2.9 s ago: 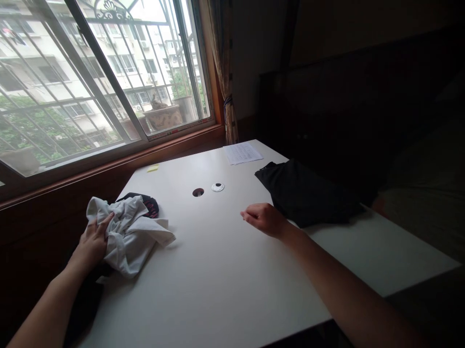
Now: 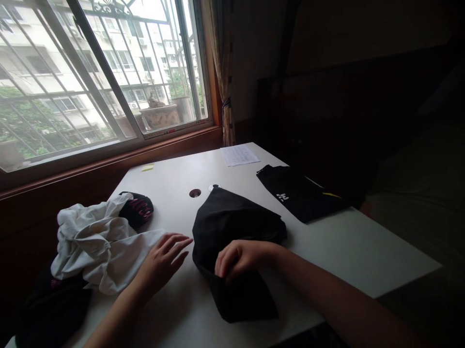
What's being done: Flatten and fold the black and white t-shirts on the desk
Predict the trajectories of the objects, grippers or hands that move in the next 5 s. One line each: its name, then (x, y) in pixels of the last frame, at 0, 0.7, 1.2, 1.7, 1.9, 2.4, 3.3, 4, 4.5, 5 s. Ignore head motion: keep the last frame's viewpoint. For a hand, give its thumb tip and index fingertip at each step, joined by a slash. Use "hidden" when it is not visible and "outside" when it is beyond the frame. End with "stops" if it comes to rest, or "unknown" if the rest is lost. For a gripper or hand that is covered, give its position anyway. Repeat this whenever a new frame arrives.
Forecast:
black t-shirt with grey print: (236, 242) (226, 249) (190, 252) (195, 260) (202, 259) (201, 259) (191, 258) (202, 258) (203, 250) (180, 251)
left hand: (185, 252)/(194, 242) (180, 252)/(185, 251) (137, 247)/(137, 246) (165, 250)/(161, 266) (175, 261)/(178, 262) (181, 258)/(187, 248) (161, 253)/(167, 252) (197, 267)/(203, 246) (171, 251)/(177, 246) (122, 239)/(118, 218)
right hand: (231, 286)/(220, 281) (231, 234)/(226, 226) (239, 221)/(238, 223) (243, 215)/(237, 217) (245, 213)/(238, 213) (231, 228)/(229, 228) (240, 218)/(237, 219) (238, 225)/(236, 220) (237, 221)/(235, 217) (224, 233)/(219, 231)

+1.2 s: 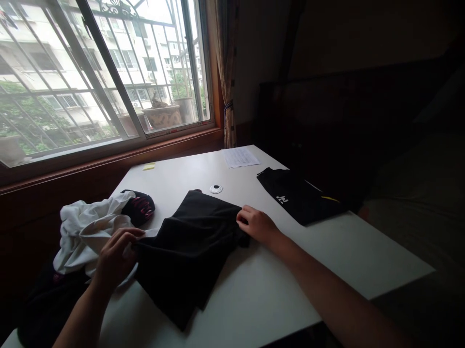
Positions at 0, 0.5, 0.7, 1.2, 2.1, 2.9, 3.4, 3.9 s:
black t-shirt with grey print: (193, 249) (197, 258) (204, 257) (203, 257) (196, 255) (205, 256) (207, 247) (184, 248)
left hand: (139, 245)/(140, 243) (167, 248)/(162, 263) (176, 259)/(179, 260) (181, 257)/(188, 247) (163, 250)/(169, 250) (198, 265)/(204, 245) (173, 249)/(179, 244) (126, 235)/(122, 215)
right hand: (240, 221)/(238, 223) (243, 216)/(237, 218) (246, 214)/(238, 214) (232, 228)/(230, 228) (241, 219)/(239, 219) (240, 225)/(238, 220) (239, 221)/(236, 217) (225, 233)/(220, 231)

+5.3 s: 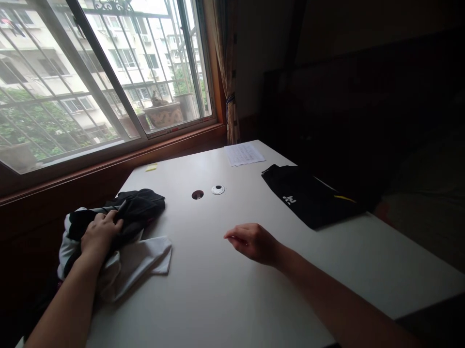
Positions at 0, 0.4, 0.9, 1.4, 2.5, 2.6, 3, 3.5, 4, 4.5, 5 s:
black t-shirt with grey print: (120, 217) (125, 217) (115, 217) (97, 225) (78, 236) stops
black t-shirt with white lettering and yellow mark: (307, 195) (307, 195) (307, 195) (307, 195) (287, 200) (265, 209) (210, 248) (220, 244) stops
left hand: (119, 212)/(112, 211) (133, 213)/(122, 196) (111, 204)/(109, 197) (117, 218)/(111, 216) (187, 259)/(194, 254) (187, 260)/(195, 252) (184, 261)/(196, 250) (185, 260)/(196, 249) (181, 249)/(184, 236) (185, 253)/(193, 235) (187, 251)/(190, 231)
right hand: (231, 239)/(224, 240) (232, 239)/(225, 239) (233, 237)/(226, 237) (233, 237)/(226, 237) (265, 208)/(269, 210) (248, 219)/(251, 222) (209, 257)/(210, 249) (252, 200)/(249, 200) (244, 216)/(240, 208) (248, 215)/(248, 216) (249, 210)/(250, 214)

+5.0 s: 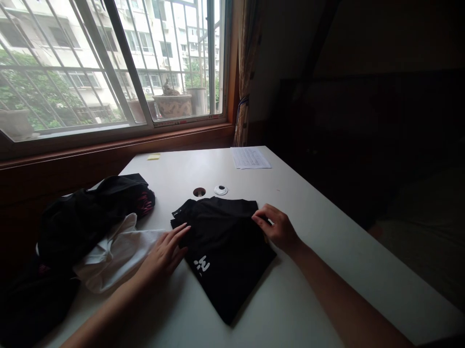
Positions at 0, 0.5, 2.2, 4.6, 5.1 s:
black t-shirt with white lettering and yellow mark: (227, 249) (242, 245) (227, 189) (158, 243) (175, 216)
left hand: (184, 248)/(191, 228) (203, 238)/(208, 220) unknown
right hand: (256, 216)/(256, 221) (297, 202)/(294, 204) (315, 206)/(302, 198) (232, 248)/(224, 231) (287, 208)/(284, 208)

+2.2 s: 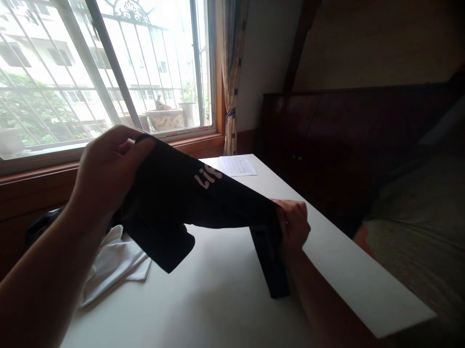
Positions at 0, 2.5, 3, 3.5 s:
black t-shirt with white lettering and yellow mark: (193, 198) (135, 251) (147, 224) (179, 233)
right hand: (277, 209)/(267, 203) (213, 255)/(205, 238) (258, 212)/(255, 212) (267, 208)/(265, 205)

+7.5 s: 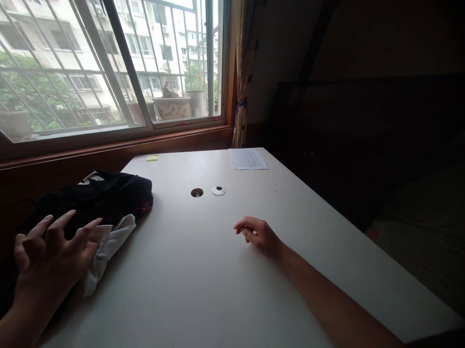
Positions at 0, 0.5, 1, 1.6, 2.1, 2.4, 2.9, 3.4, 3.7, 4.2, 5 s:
white t-shirt: (108, 246) (112, 247) (141, 251) (118, 257) stops
left hand: (98, 250)/(104, 223) (100, 249)/(108, 223) (133, 249)/(144, 237) (198, 263)/(203, 233) unknown
right hand: (243, 229)/(235, 231) (244, 231)/(235, 232) (243, 230)/(235, 231) (236, 239)/(228, 225) (217, 284)/(208, 239) stops

